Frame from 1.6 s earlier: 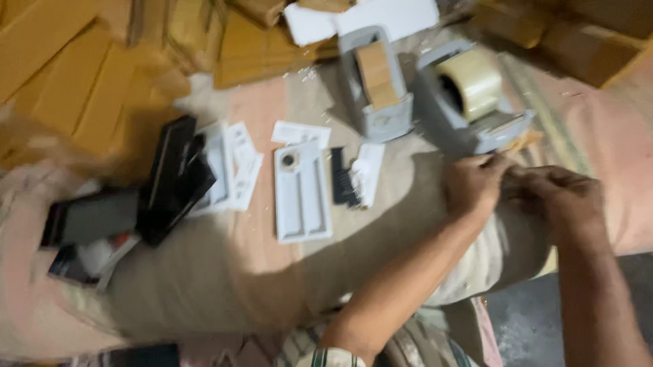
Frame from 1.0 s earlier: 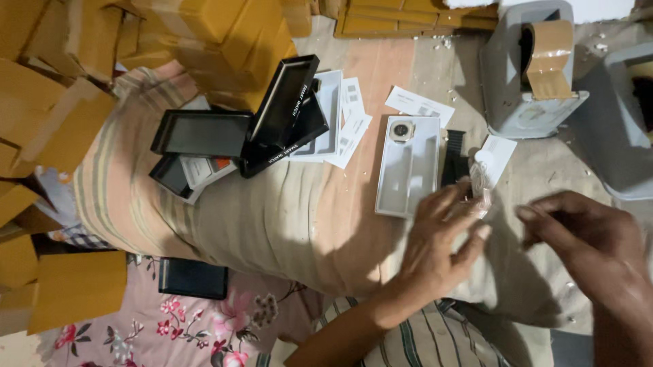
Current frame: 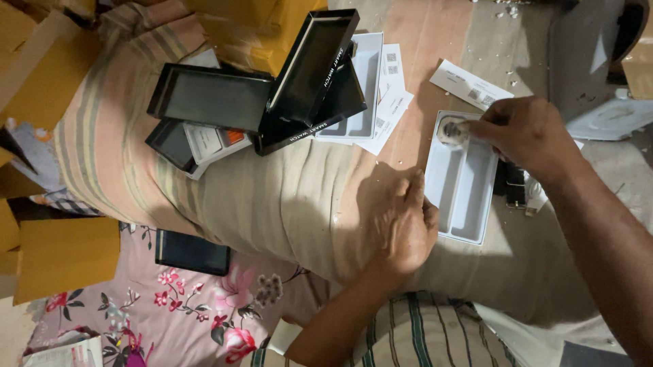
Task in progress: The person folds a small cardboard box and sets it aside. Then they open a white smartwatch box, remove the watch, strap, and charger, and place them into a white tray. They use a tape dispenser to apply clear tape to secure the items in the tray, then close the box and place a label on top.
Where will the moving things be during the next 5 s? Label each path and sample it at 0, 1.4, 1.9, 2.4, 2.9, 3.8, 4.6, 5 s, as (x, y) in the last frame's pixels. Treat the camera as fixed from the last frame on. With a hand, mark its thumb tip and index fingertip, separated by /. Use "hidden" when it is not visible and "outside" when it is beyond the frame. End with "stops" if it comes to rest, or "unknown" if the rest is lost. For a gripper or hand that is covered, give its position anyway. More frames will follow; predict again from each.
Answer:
left hand: (427, 208)/(416, 169) (427, 218)/(415, 174) (427, 219)/(413, 174) (446, 184)/(431, 129) (442, 180)/(427, 132) (444, 159)/(434, 114) stops
right hand: (471, 126)/(482, 137) (451, 123)/(477, 123) (442, 125)/(468, 125) (443, 125)/(471, 125) (436, 124)/(468, 123) (459, 127)/(472, 122) (507, 118)/(508, 113) (521, 138)/(512, 122)

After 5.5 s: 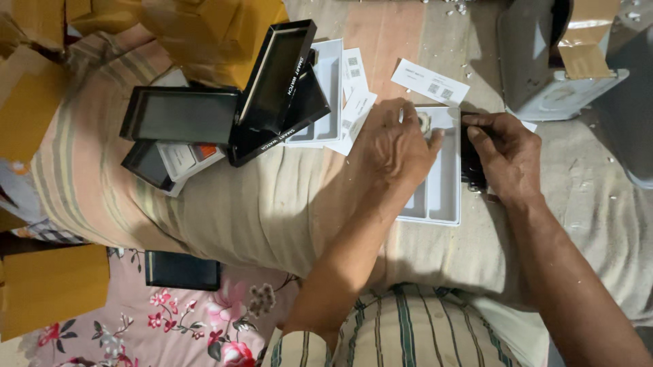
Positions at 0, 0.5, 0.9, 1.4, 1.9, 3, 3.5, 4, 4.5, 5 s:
piece of clear tape: (434, 120) (434, 124) (434, 124) (434, 123) (419, 123) stops
left hand: (442, 135)/(405, 106) (434, 135)/(402, 105) (430, 134)/(398, 101) (430, 133)/(396, 102) (393, 157)/(374, 124) (397, 170)/(392, 150) (395, 170)/(383, 168) (400, 168)/(390, 166) (394, 172)/(392, 170) (392, 170)/(388, 158)
right hand: (474, 131)/(471, 122) (461, 138)/(460, 128) (460, 136)/(458, 127) (458, 136)/(456, 129) (447, 152)/(453, 113) (398, 190)/(416, 134) (389, 157)/(400, 108) (400, 158)/(439, 109) (392, 161)/(412, 117) (394, 174)/(406, 133)

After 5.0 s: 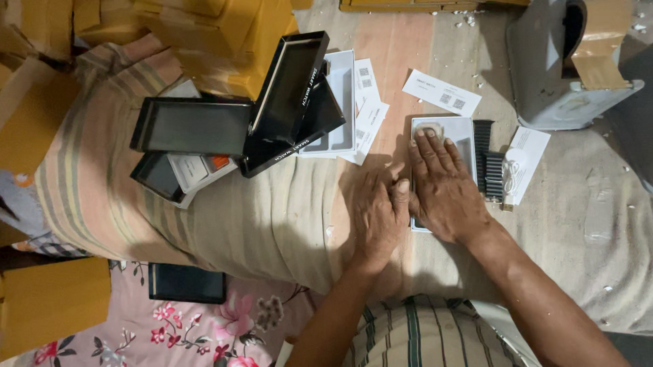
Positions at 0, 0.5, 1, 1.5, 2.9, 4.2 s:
left hand: (406, 180)/(400, 167) (403, 179)/(393, 175) (405, 176)/(392, 175) (407, 176)/(400, 168) (467, 232)/(473, 211) outside/(603, 152)
right hand: (405, 184)/(416, 142) (390, 163)/(402, 121) (400, 170)/(431, 121) (412, 194)/(445, 139) (593, 242)/(598, 239) outside

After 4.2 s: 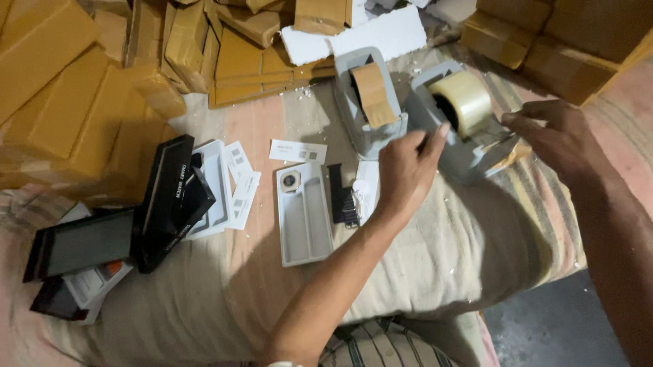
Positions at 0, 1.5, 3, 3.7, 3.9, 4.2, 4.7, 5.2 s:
white watch charging cable: (359, 201) (359, 201) (359, 201) (359, 201) (359, 201) (364, 194) (261, 228) (268, 216)
piece of clear tape: (494, 126) (514, 148) (496, 174) (441, 237) (447, 243) (464, 252) (384, 231) (321, 202)
left hand: (448, 130)/(422, 160) (478, 131)/(463, 131) (493, 163)/(488, 185) (378, 243)/(369, 225) (361, 213)/(355, 215) (374, 202)/(365, 205) (272, 234)/(265, 244) (281, 220)/(276, 220)
right hand: (508, 118)/(517, 113) (536, 155)/(551, 132) (502, 179)/(501, 171) (454, 237)/(456, 194) (456, 242)/(461, 200) (474, 250)/(480, 210) (393, 225)/(388, 188) (318, 199)/(315, 163)

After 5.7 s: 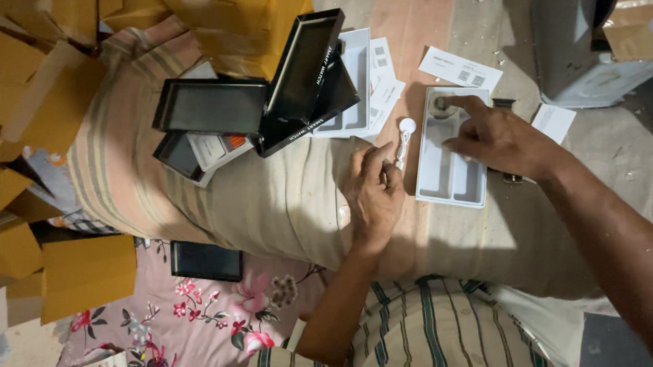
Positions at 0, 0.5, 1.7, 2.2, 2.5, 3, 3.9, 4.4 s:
white watch charging cable: (404, 142) (404, 142) (404, 142) (404, 142) (404, 142) (404, 142) (399, 128) (472, 150)
left hand: (386, 165)/(389, 144) (386, 169)/(389, 142) (445, 183)/(424, 141) (451, 171)/(430, 143) (445, 165)/(433, 146) (450, 169)/(433, 143) (439, 165)/(429, 149) (433, 164)/(423, 151)
right hand: (444, 145)/(453, 102) (438, 149)/(449, 106) (443, 146)/(444, 106) (445, 135)/(446, 110) (439, 126)/(452, 121) (429, 117)/(422, 113) (420, 116)/(403, 112) (480, 159)/(493, 151)

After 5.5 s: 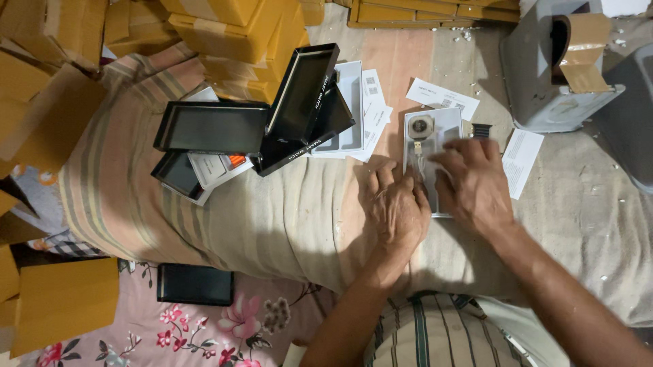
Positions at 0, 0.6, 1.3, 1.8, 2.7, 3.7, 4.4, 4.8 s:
white plastic watch tray: (434, 163) (434, 162) (431, 158) (429, 159) (427, 159) (428, 159) (447, 146) (452, 134)
white watch charging cable: (421, 165) (419, 163) (421, 171) (416, 164) (410, 165) (409, 164) (430, 148) (431, 137)
left hand: (418, 188)/(409, 170) (415, 180)/(410, 168) (417, 185)/(406, 170) (413, 188)/(406, 167) (416, 182)/(405, 163) (419, 198)/(408, 163) (440, 184)/(424, 153) (442, 167)/(425, 141)
right hand: (441, 177)/(433, 161) (443, 161)/(424, 157) (431, 185)/(446, 187) (427, 182)/(439, 187) (442, 193)/(419, 176) (423, 203)/(421, 170) (422, 192)/(436, 149) (422, 182)/(432, 147)

